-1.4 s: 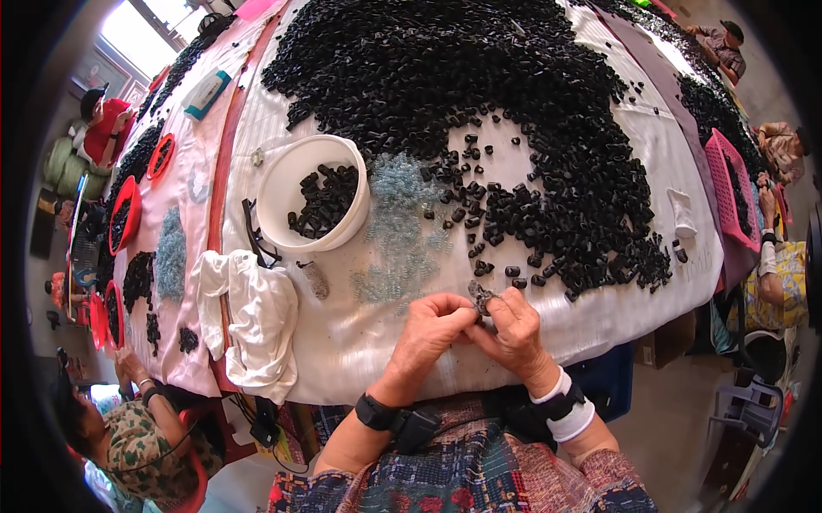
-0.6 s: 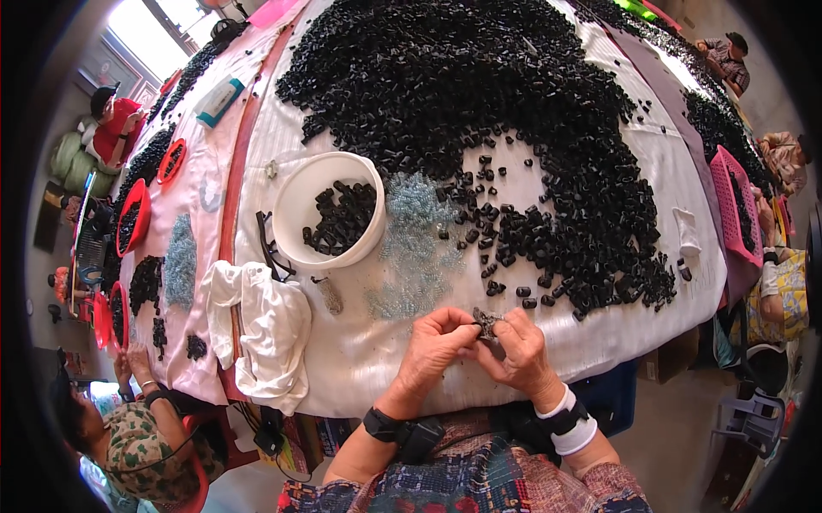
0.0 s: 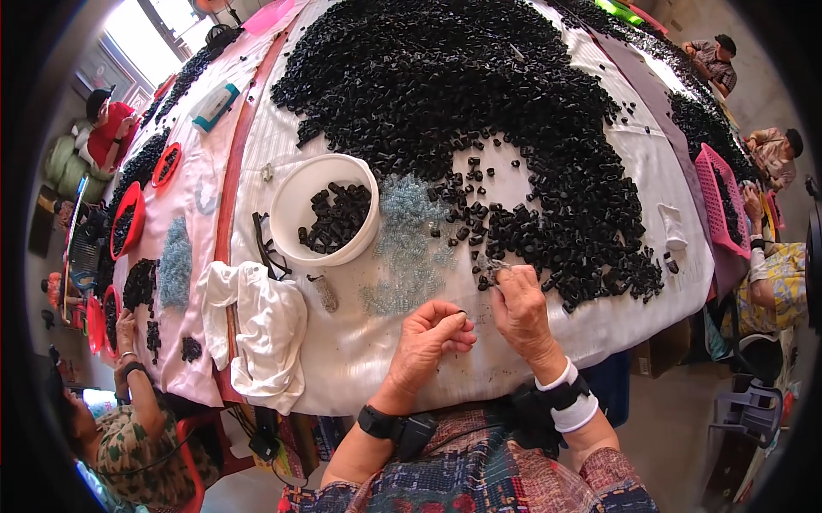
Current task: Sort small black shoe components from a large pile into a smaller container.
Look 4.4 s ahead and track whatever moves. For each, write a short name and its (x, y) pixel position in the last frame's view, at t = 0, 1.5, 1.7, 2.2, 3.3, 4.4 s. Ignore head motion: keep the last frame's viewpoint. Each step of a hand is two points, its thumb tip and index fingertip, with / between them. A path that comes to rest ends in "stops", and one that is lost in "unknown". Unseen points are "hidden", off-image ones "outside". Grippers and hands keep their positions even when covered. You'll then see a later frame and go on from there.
small grey cloth-wrapped metal tool: (495, 268) (469, 252) (454, 260) (486, 288) (491, 304) (498, 306)
small black plastic cap: (461, 313) (468, 336) (464, 330) (466, 318) (476, 321) (477, 321)
left hand: (459, 315)/(459, 313) (462, 343)/(463, 332) (462, 339)/(462, 328) (465, 327)/(465, 316) (473, 327)/(475, 316) (475, 330)/(475, 317)
right hand: (503, 289)/(499, 275) (478, 275)/(471, 258) (467, 277)/(460, 262) (492, 314)/(490, 299) (498, 323)/(489, 307) (491, 323)/(492, 310)

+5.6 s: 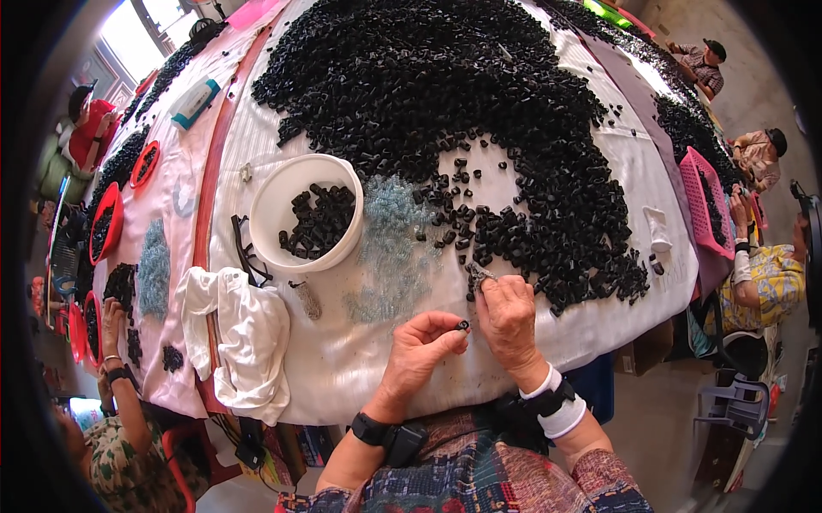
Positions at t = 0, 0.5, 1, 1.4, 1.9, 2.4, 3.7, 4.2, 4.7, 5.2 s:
small grey cloth-wrapped metal tool: (478, 276) (487, 298) (483, 310) (484, 304) (479, 305) (470, 309) (475, 314) (473, 323) (470, 315) (477, 313)
left hand: (459, 335)/(460, 323) (461, 335)/(461, 323) (463, 334)/(464, 323) (463, 329)/(465, 322) (463, 324)/(466, 321) (464, 324)/(467, 323) (464, 326)/(465, 327) (465, 329)/(466, 328) (463, 327)/(465, 328) (472, 331)/(473, 334)
right hand: (484, 297)/(484, 285) (478, 321)/(485, 304) (479, 323)/(484, 319) (481, 322)/(485, 315) (478, 329)/(482, 313) (464, 340)/(476, 320) (468, 337)/(482, 326) (467, 338)/(480, 333) (461, 341)/(479, 326) (473, 340)/(484, 326)

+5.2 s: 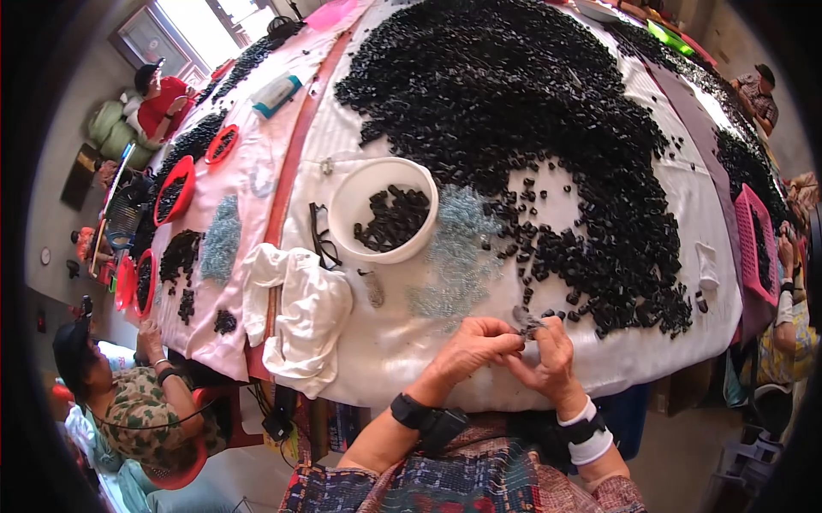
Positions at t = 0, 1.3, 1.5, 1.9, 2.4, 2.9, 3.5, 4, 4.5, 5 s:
small grey cloth-wrapped metal tool: (527, 322) (506, 311) (525, 302) (505, 305) (524, 294) (526, 289) (527, 289) (527, 293) (540, 307) (582, 291)
left hand: (519, 338)/(519, 341) (444, 296)/(454, 294) (456, 303)/(465, 304) (464, 302)/(472, 300) (504, 317)/(506, 317) (502, 310)/(506, 320) (505, 317)/(504, 316) (505, 322)/(503, 321) (498, 307)/(498, 322) (499, 318)/(498, 324)
right hand: (518, 347)/(531, 335) (518, 326)/(513, 313) (534, 323)/(532, 311) (516, 323)/(513, 312) (519, 323)/(522, 303) (516, 315)/(521, 296) (517, 313)/(519, 294) (516, 313)/(518, 297) (540, 325)/(545, 309) (569, 315)/(576, 300)

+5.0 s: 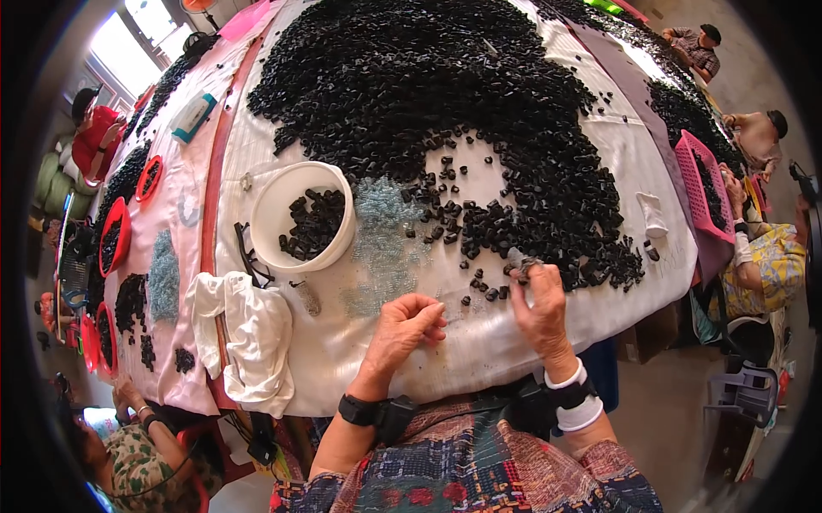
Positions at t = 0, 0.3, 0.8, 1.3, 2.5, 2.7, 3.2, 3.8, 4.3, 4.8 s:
small grey cloth-wrapped metal tool: (521, 263) (498, 275) (467, 302) (493, 283) (479, 281) (478, 288) (494, 277) (465, 285) (477, 280) (482, 281)
small black plastic cap: hidden (493, 294) (466, 319) (437, 306) (457, 310) (458, 311) (442, 303) (446, 306) (453, 306) (457, 307)
left hand: (440, 304)/(441, 310) (441, 305)/(442, 309) (454, 310)/(457, 311) (431, 307)/(434, 299) (456, 318)/(455, 308) (455, 318)/(455, 308) (438, 312)/(437, 301) (440, 316)/(439, 305) (447, 314)/(448, 304) (453, 318)/(452, 307)
right hand: (513, 289)/(517, 273) (498, 301)/(503, 282) (472, 324)/(472, 307) (497, 303)/(495, 289) (470, 310)/(476, 285) (472, 310)/(474, 295) (492, 301)/(490, 288) (474, 305)/(468, 291) (467, 310)/(471, 289) (473, 303)/(477, 284)

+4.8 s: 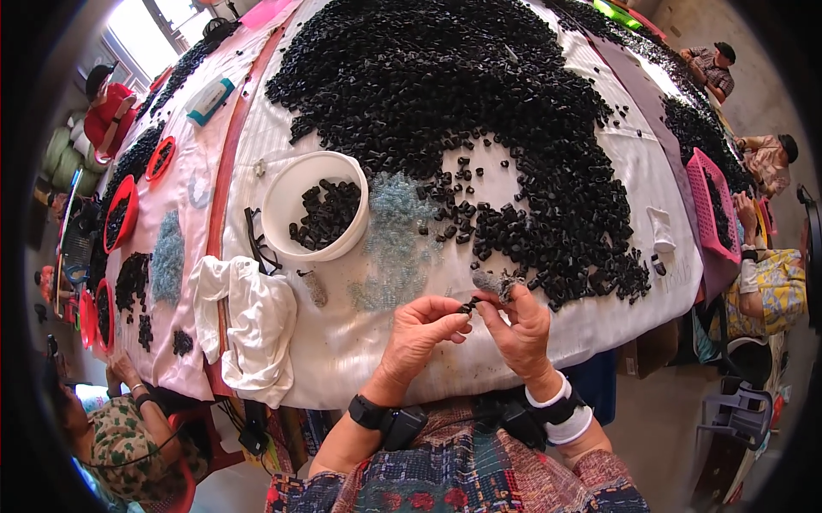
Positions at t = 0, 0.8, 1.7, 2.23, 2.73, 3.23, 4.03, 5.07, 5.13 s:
small grey cloth-wrapped metal tool: (492, 283) (483, 295) (478, 293) (474, 293) (467, 291) (471, 302) (478, 301) (473, 311) (474, 310)
small black plastic cap: (465, 308) (463, 313) (470, 308) (468, 307) (465, 318) (469, 321) (471, 321) stops
right hand: (482, 305)/(487, 285) (477, 310)/(481, 297) (480, 309)/(481, 298) (480, 311)/(481, 302) (460, 324)/(475, 301) (463, 325)/(477, 316) (469, 325)/(483, 313) (463, 332)/(480, 320) (463, 332)/(479, 321)

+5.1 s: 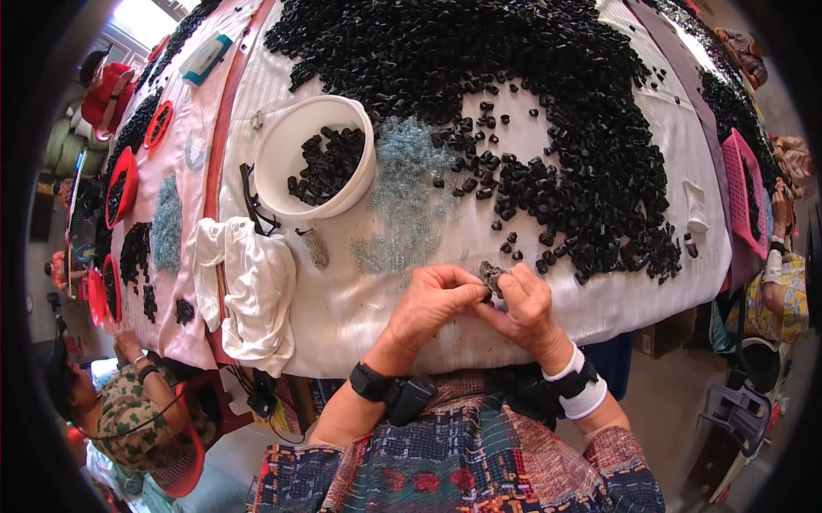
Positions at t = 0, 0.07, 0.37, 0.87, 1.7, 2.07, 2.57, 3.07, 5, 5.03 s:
small grey cloth-wrapped metal tool: (492, 276) (493, 275) (493, 274) (493, 271) (500, 258) (491, 266) (494, 267) stops
small black plastic cap: (487, 295) (488, 294) (488, 293) (488, 291) (486, 277) (489, 292) stops
right hand: (479, 298)/(498, 288) (480, 298)/(498, 288) (481, 296)/(500, 289) (480, 295)/(500, 287) (492, 300)/(501, 271) (477, 299)/(495, 278) (479, 293)/(500, 282) (485, 295)/(500, 283) (496, 293)/(496, 276) (496, 293)/(496, 275)

